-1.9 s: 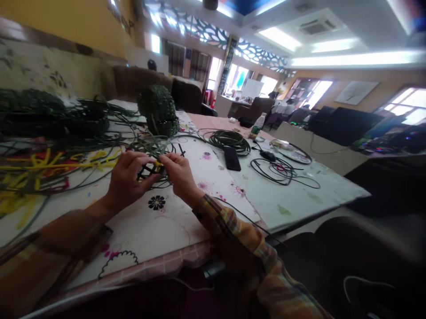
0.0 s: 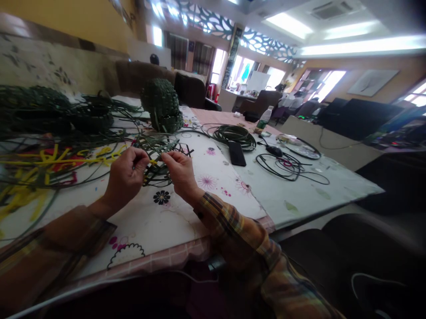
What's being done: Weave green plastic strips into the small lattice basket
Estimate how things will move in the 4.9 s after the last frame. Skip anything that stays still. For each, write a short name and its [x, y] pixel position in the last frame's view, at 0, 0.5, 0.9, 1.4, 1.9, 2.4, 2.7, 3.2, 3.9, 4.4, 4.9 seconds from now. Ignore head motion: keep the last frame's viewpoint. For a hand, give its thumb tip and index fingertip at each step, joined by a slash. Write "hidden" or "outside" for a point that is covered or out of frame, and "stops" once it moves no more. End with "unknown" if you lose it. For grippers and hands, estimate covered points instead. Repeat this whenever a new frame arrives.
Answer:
left hand: [147, 158]/[146, 160] [154, 161]/[149, 164] [153, 161]/[153, 163] [155, 162]/[149, 163] [146, 153]/[148, 155] [160, 173]/[163, 181] [152, 161]/[151, 161] [154, 157]/[153, 158] [154, 162]/[153, 167] [155, 163]/[154, 167] [155, 162]/[153, 164]

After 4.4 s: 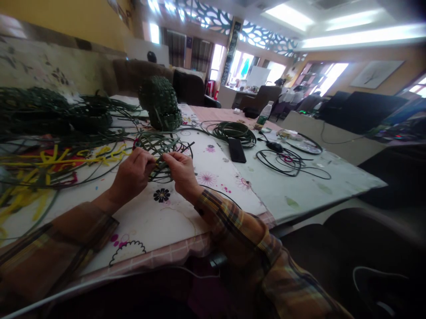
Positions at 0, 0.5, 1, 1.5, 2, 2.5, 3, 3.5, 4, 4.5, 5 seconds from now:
small green lattice basket: [157, 157] [158, 156] [156, 155] [158, 155] [158, 154] [157, 152] [156, 153] [157, 152] [159, 153] [160, 153] [164, 151]
left hand: [153, 161]/[153, 165] [154, 160]/[152, 162] [161, 164]/[158, 164] [159, 165]/[161, 165] [159, 166]/[157, 166] [162, 166]/[155, 168] [160, 167]/[156, 167] [159, 163]/[158, 159] [152, 161]/[151, 164] [157, 161]/[156, 164] [156, 165]/[154, 169]
right hand: [161, 153]/[161, 160] [161, 152]/[161, 160] [159, 153]/[161, 163] [162, 151]/[163, 160] [164, 149]/[165, 157] [163, 149]/[163, 158] [163, 148]/[164, 157] [165, 147]/[165, 155] [162, 151]/[163, 159] [161, 154]/[169, 167] [170, 147]/[177, 160]

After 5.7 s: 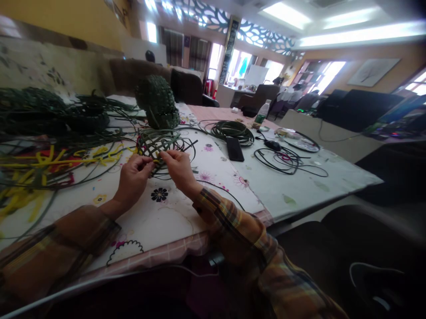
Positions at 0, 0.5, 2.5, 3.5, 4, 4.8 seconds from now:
right hand: [160, 151]/[170, 164] [158, 151]/[162, 163] [158, 166]/[159, 164] [156, 163]/[156, 162] [155, 153]/[166, 164] [162, 152]/[175, 161]

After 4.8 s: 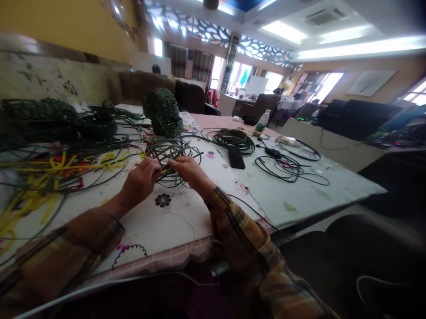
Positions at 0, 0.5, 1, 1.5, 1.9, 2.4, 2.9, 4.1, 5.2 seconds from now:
small green lattice basket: [170, 162] [167, 161] [170, 169] [173, 168] [173, 168] [175, 162] [176, 160] [176, 158] [174, 155]
left hand: [164, 173]/[161, 177] [109, 149]/[105, 146] [150, 165]/[148, 163] [151, 169]/[149, 167] [151, 168]/[150, 169] [172, 176]/[172, 176] [172, 174]/[171, 173] [173, 173]/[172, 172] [181, 186]/[179, 194]
right hand: [167, 160]/[179, 167] [179, 155]/[184, 161] [187, 160]/[188, 167] [187, 159]/[194, 165] [188, 158]/[198, 164] [189, 154]/[196, 162] [190, 153]/[195, 160] [190, 151]/[195, 160] [193, 147]/[199, 158]

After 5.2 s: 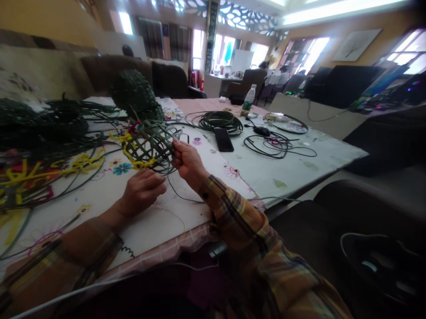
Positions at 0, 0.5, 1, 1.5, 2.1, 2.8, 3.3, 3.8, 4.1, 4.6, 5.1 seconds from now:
left hand: [162, 180]/[161, 190] [150, 162]/[145, 166] [145, 165]/[145, 167] [150, 164]/[147, 169] [143, 165]/[136, 174] [146, 164]/[144, 167] [150, 166]/[147, 169] [151, 166]/[151, 169] [150, 165]/[148, 166] [145, 165]/[145, 168] [150, 161]/[147, 164]
right hand: [172, 136]/[180, 148] [168, 136]/[176, 149] [169, 138]/[176, 150] [169, 137]/[176, 149] [166, 140]/[175, 151] [168, 144]/[173, 152] [167, 141]/[175, 152] [166, 144]/[172, 153] [163, 143]/[171, 154] [163, 143]/[172, 154] [168, 141]/[176, 152]

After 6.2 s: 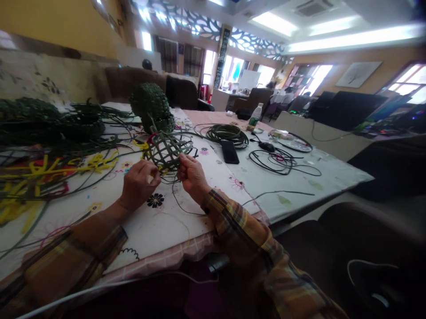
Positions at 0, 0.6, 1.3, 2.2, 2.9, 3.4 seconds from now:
left hand: [155, 171]/[158, 174] [156, 174]/[160, 176] [156, 171]/[157, 172] [158, 175]/[160, 175] [155, 171]/[155, 174] [152, 167]/[151, 168]

